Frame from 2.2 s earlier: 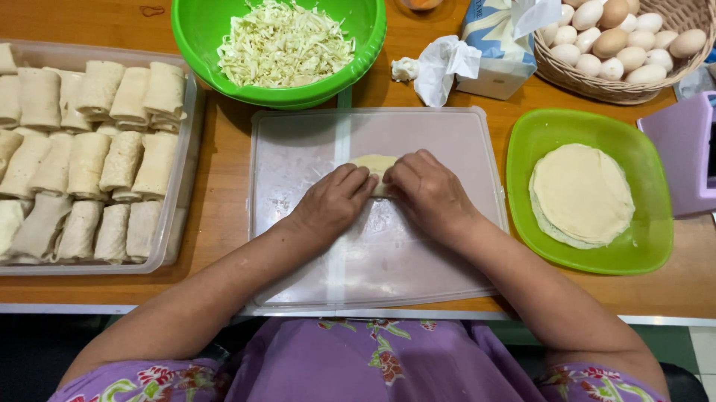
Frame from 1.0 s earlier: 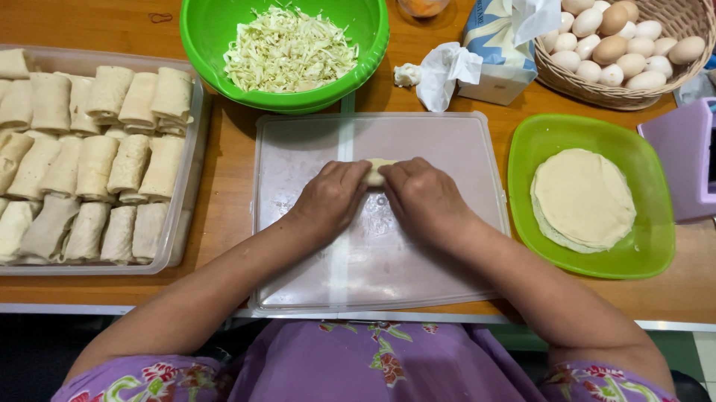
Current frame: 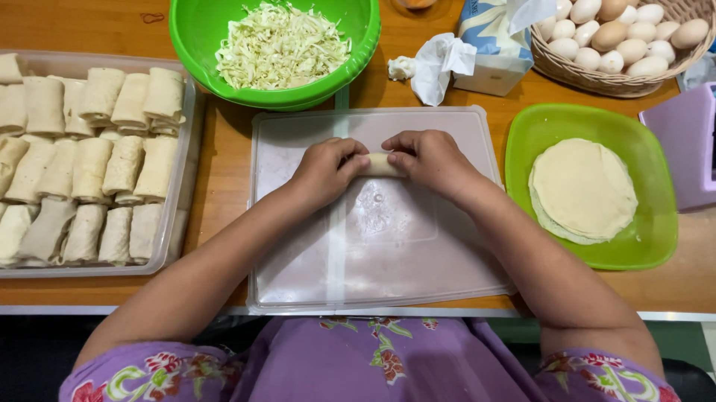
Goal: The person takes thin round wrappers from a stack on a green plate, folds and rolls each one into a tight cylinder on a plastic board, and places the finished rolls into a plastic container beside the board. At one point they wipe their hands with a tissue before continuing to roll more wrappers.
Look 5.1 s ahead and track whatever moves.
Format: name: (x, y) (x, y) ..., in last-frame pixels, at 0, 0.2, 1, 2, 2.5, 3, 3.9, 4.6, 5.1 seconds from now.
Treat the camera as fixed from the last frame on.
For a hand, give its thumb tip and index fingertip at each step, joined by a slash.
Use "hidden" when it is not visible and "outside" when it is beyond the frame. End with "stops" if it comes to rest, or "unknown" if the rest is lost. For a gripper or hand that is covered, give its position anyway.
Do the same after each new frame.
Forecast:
filled spring roll: (379, 164) (374, 167) (382, 168) (386, 169) (387, 168) (378, 167) (375, 172) (371, 172) (368, 176)
left hand: (366, 161)/(363, 156) (367, 176)/(365, 160) (370, 161)/(370, 158) (375, 160)/(376, 163) (376, 156)/(373, 154) (360, 165)/(374, 152) (355, 181)/(374, 160) (361, 187)/(369, 164) (363, 189)/(355, 174)
right hand: (391, 159)/(388, 149) (387, 168)/(387, 153) (393, 163)/(389, 157) (396, 161)/(392, 161) (396, 161)/(396, 154) (394, 179)/(384, 152) (392, 179)/(379, 159) (381, 191)/(373, 150) (374, 192)/(368, 157)

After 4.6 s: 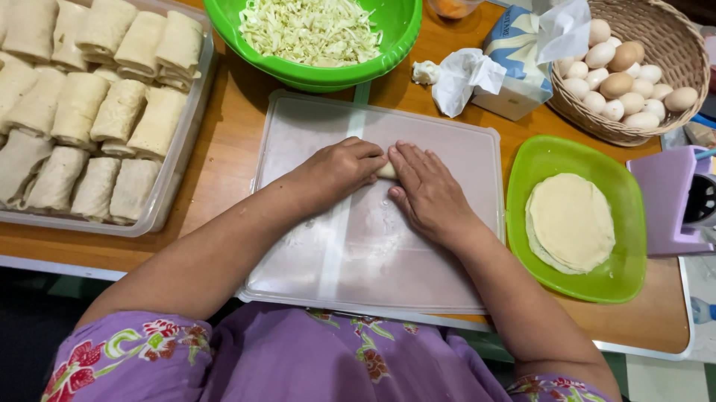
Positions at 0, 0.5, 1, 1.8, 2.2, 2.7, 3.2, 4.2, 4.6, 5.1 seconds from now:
filled spring roll: (386, 170) (383, 173) (391, 167) (378, 168) (394, 169) (396, 168) (394, 176) (393, 170) (393, 171) (401, 162)
left hand: (373, 183)/(386, 162) (375, 185)/(372, 169) (378, 184)/(381, 164) (378, 182)/(387, 141) (378, 191)/(393, 158) (387, 163)/(393, 148) (382, 174)/(389, 162) (384, 181)/(387, 167) (386, 182)/(393, 160) (387, 165)/(386, 160)
right hand: (392, 190)/(392, 148) (385, 190)/(386, 154) (405, 189)/(404, 150) (388, 191)/(386, 153) (404, 190)/(406, 161) (411, 160)/(413, 142) (400, 166)/(404, 155) (398, 178)/(403, 169) (397, 172)/(404, 164) (431, 150)/(429, 139)

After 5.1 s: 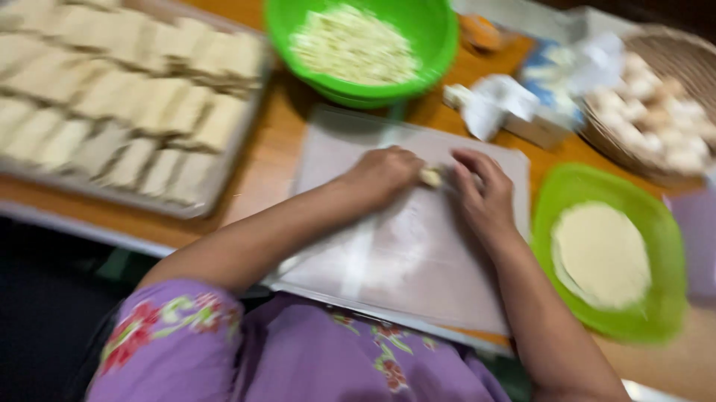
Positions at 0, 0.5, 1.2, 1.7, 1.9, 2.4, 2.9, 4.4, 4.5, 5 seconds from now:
filled spring roll: (427, 176) (407, 168) (129, 46) (131, 61) (135, 61) (136, 69) (141, 72) (435, 189) (431, 191) (420, 192)
left hand: (413, 179)/(412, 175) (402, 158)/(406, 170) (120, 32)/(126, 44) (124, 45)/(122, 52) (132, 53)/(126, 57) (122, 56)/(113, 59) (138, 62)/(120, 66) (425, 207)/(449, 173) (422, 213)/(445, 164) (400, 227)/(428, 165)
right hand: (457, 166)/(455, 156) (453, 181)/(452, 168) (450, 187)/(452, 175) (446, 188)/(448, 174) (445, 189)/(447, 174) (447, 192)/(449, 177) (445, 191)/(447, 176) (442, 203)/(446, 166) (440, 205)/(447, 168) (440, 204)/(438, 181)

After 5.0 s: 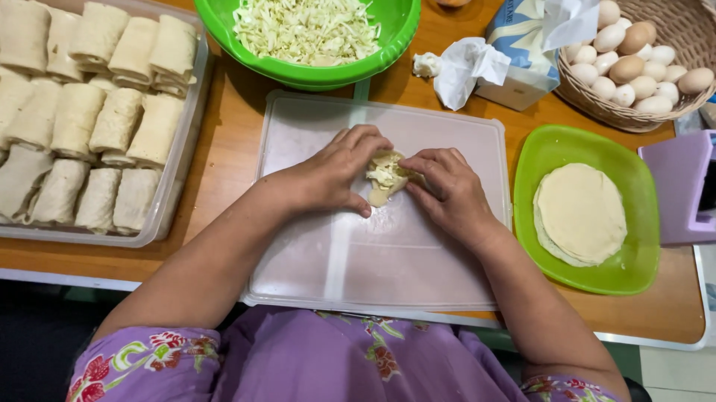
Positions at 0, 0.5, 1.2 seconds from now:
left hand: (368, 218)/(392, 146) (385, 190)/(385, 175) (387, 165)/(385, 153)
right hand: (409, 188)/(404, 164) (410, 185)/(406, 167) (406, 170)/(411, 162)

